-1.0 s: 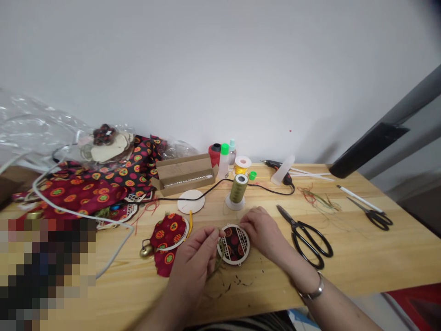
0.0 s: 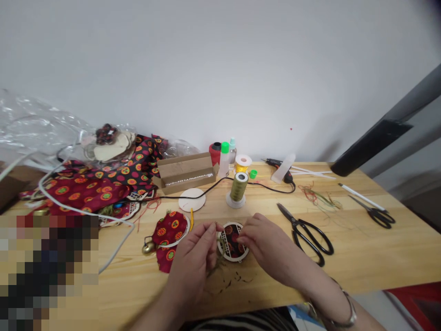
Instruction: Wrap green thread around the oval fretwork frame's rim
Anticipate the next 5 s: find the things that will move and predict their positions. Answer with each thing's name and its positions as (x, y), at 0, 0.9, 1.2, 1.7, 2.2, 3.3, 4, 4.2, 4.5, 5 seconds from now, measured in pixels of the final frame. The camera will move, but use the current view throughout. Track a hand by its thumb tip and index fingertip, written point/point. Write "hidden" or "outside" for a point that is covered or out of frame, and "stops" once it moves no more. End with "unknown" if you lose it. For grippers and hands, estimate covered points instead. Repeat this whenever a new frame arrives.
bundle of olive green thread: (220, 254) (223, 259) (236, 241) (243, 223) (258, 223) (245, 221) (251, 232) (250, 236) (249, 240) (249, 241)
left hand: (219, 224)/(221, 230) (198, 210)/(199, 216) (199, 211)/(201, 216) (208, 214)/(209, 219) (212, 218)/(214, 216) (249, 246)/(263, 250) (252, 249)/(259, 262) stops
right hand: (242, 235)/(237, 245) (229, 252)/(233, 266) (240, 236)/(242, 250) (251, 216)/(253, 229) (269, 222)/(270, 237) (257, 200)/(256, 213) (261, 194)/(260, 205) stops

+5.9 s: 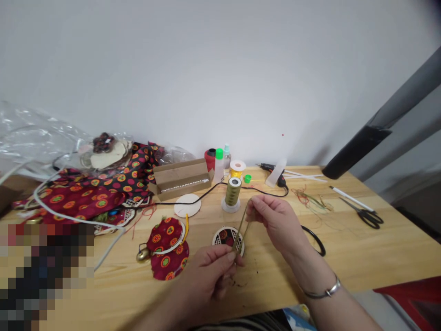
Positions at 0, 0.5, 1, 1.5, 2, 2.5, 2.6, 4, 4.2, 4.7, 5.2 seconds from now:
bundle of olive green thread: (240, 232) (240, 231) (240, 231) (236, 232) (234, 235) (240, 239) (239, 239) (228, 236) stops
left hand: (239, 250)/(242, 266) (234, 252)/(238, 267) (230, 251)/(232, 265) (222, 251)/(227, 265) (218, 255)/(220, 271) (213, 270)/(216, 287) (212, 271)/(216, 285) (233, 239)/(236, 256) (233, 240)/(236, 258) (229, 240)/(230, 256) (227, 241)/(228, 259)
right hand: (250, 198)/(249, 210) (256, 200)/(252, 208) (259, 201)/(255, 211) (258, 200)/(257, 215) (252, 204)/(258, 218) (268, 198)/(267, 212) (267, 199)/(266, 212) (234, 231)/(232, 246) (237, 231)/(231, 245) (239, 222)/(234, 233) (231, 239)/(222, 235)

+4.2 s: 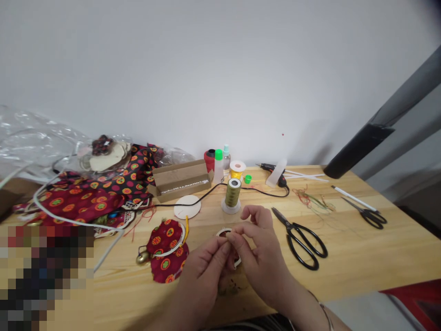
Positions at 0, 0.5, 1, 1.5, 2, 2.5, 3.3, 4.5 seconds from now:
left hand: (233, 243)/(236, 261) (229, 242)/(231, 259) (227, 243)/(229, 262) (229, 245)/(233, 260) (231, 243)/(234, 259) (229, 241)/(233, 255) (233, 247)/(232, 270) (230, 250)/(236, 266)
right hand: (237, 233)/(232, 248) (239, 225)/(234, 235) (231, 241)/(222, 237) (233, 240)/(225, 244) (235, 240)/(229, 248) (240, 227)/(233, 235) (229, 250)/(227, 242) (236, 248)/(229, 248)

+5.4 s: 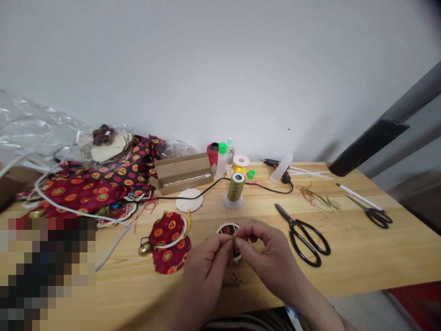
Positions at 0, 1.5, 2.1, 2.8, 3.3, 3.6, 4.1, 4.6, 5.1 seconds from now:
left hand: (233, 243)/(241, 249) (232, 243)/(234, 262) (229, 241)/(232, 262) (231, 241)/(234, 260) (229, 242)/(236, 240) (228, 245)/(236, 246) (228, 241)/(234, 251) (231, 239)/(236, 251) (230, 241)/(237, 243)
right hand: (241, 241)/(234, 242) (233, 244)/(231, 239) (231, 244)/(230, 238) (240, 238)/(235, 239) stops

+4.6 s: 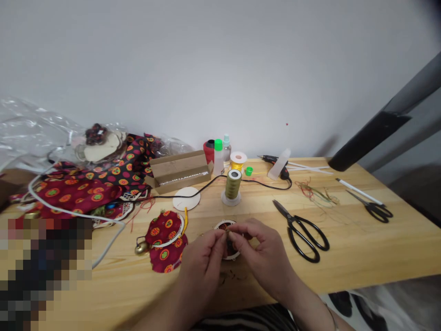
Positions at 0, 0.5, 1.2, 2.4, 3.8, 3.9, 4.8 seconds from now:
left hand: (226, 237)/(232, 249) (226, 239)/(233, 241) (225, 240)/(234, 243) (228, 239)/(231, 251) (206, 230)/(216, 230) (201, 230)/(211, 231) (193, 246)/(201, 243)
right hand: (234, 234)/(227, 234) (236, 235)/(229, 236) (237, 241)/(234, 243) (230, 239)/(226, 236) (245, 230)/(248, 241) (251, 229)/(251, 237) (264, 229)/(271, 240)

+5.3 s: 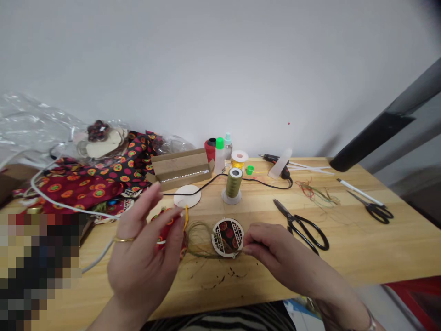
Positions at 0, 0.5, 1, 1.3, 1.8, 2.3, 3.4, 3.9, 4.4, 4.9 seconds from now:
bundle of olive green thread: (205, 250) (200, 234) (200, 233) (199, 232) (228, 239) (227, 238) (215, 237) (208, 227) (212, 228) (219, 227)
large black scissors: (300, 225) (300, 225) (300, 225) (300, 225) (300, 225) (300, 225) (300, 225) (297, 228) (300, 232) (262, 257)
left hand: (183, 226)/(190, 212) (232, 243)/(243, 234) (235, 251)/(239, 256) (236, 246)/(237, 254) (227, 237)/(231, 242) (231, 239)/(238, 248) (219, 229)/(222, 232) (211, 215)/(213, 218) (216, 218)/(217, 220) (226, 225)/(228, 226)
right hand: (246, 246)/(245, 258) (240, 250)/(235, 264) (239, 250)/(236, 259) (241, 242)/(239, 252) (251, 213)/(249, 220) (226, 241)/(223, 234) (270, 216)/(268, 223) (307, 235)/(301, 223) (297, 242)/(292, 231) (254, 273)/(247, 252)

